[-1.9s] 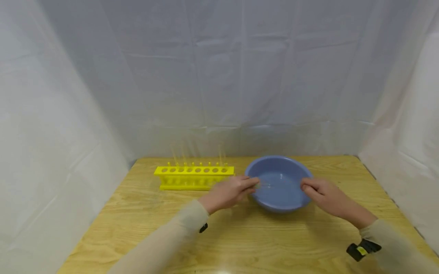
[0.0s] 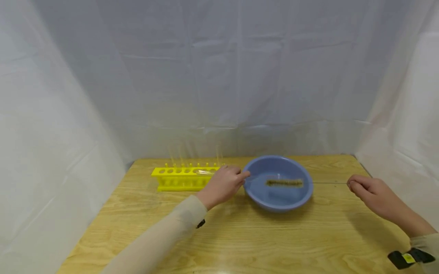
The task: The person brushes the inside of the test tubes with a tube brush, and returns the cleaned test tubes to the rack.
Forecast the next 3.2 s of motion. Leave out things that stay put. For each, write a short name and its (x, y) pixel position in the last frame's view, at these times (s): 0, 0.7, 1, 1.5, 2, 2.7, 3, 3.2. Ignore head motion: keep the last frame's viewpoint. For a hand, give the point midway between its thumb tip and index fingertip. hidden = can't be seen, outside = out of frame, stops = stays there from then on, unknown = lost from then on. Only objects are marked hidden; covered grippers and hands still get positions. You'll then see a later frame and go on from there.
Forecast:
clear glass test tube: (218, 173) (222, 164) (224, 161) (227, 160) (224, 162) (218, 157) (204, 148) (196, 145)
left hand: (241, 177) (241, 173) (242, 173) (242, 175) (242, 172) (226, 154) (209, 144) (200, 141)

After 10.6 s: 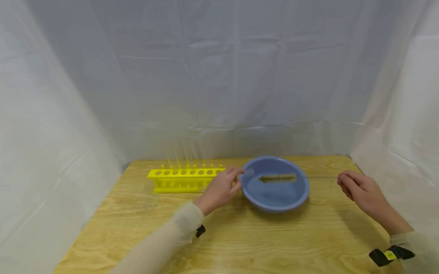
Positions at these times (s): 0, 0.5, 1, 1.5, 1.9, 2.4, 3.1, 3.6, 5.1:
wire-handled tube brush: (299, 177) (298, 176) (298, 177) (296, 177) (290, 178) (278, 179) (255, 187) stops
clear glass test tube: (232, 178) (233, 181) (234, 181) (234, 183) (236, 185) (239, 184) (247, 187) stops
left hand: (237, 175) (238, 179) (238, 180) (240, 181) (242, 183) (246, 183) (257, 188) stops
right hand: (329, 179) (330, 178) (331, 178) (327, 179) (321, 179) (308, 179) (282, 189) (276, 187) (278, 191)

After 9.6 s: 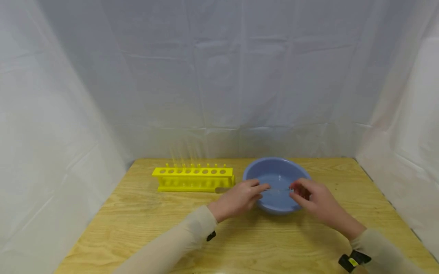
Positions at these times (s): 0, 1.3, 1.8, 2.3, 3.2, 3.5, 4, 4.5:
wire-handled tube brush: (254, 190) (255, 192) (256, 192) (256, 191) (277, 188) (288, 187) (297, 185) (288, 184)
clear glass test tube: (248, 190) (248, 192) (250, 191) (249, 190) (241, 188) stops
left hand: (260, 191) (260, 193) (262, 193) (260, 192) (250, 187) stops
right hand: (280, 191) (279, 197) (285, 198) (288, 196) (315, 189) (327, 188) (333, 187) (318, 187)

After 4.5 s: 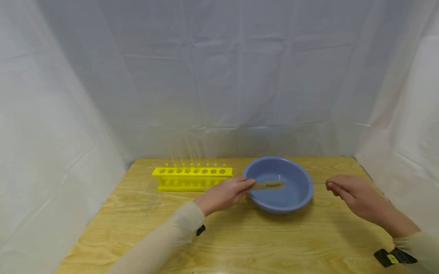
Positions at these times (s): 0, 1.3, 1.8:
wire-handled tube brush: (287, 183) (249, 187) (254, 190)
clear glass test tube: (238, 186) (245, 187) (247, 189)
left hand: (248, 185) (256, 189) (257, 190)
right hand: (317, 186) (281, 191) (289, 193)

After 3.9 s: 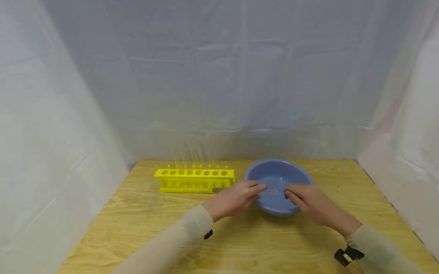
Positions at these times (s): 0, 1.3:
wire-handled tube brush: (250, 191) (274, 190)
right hand: (278, 195) (305, 195)

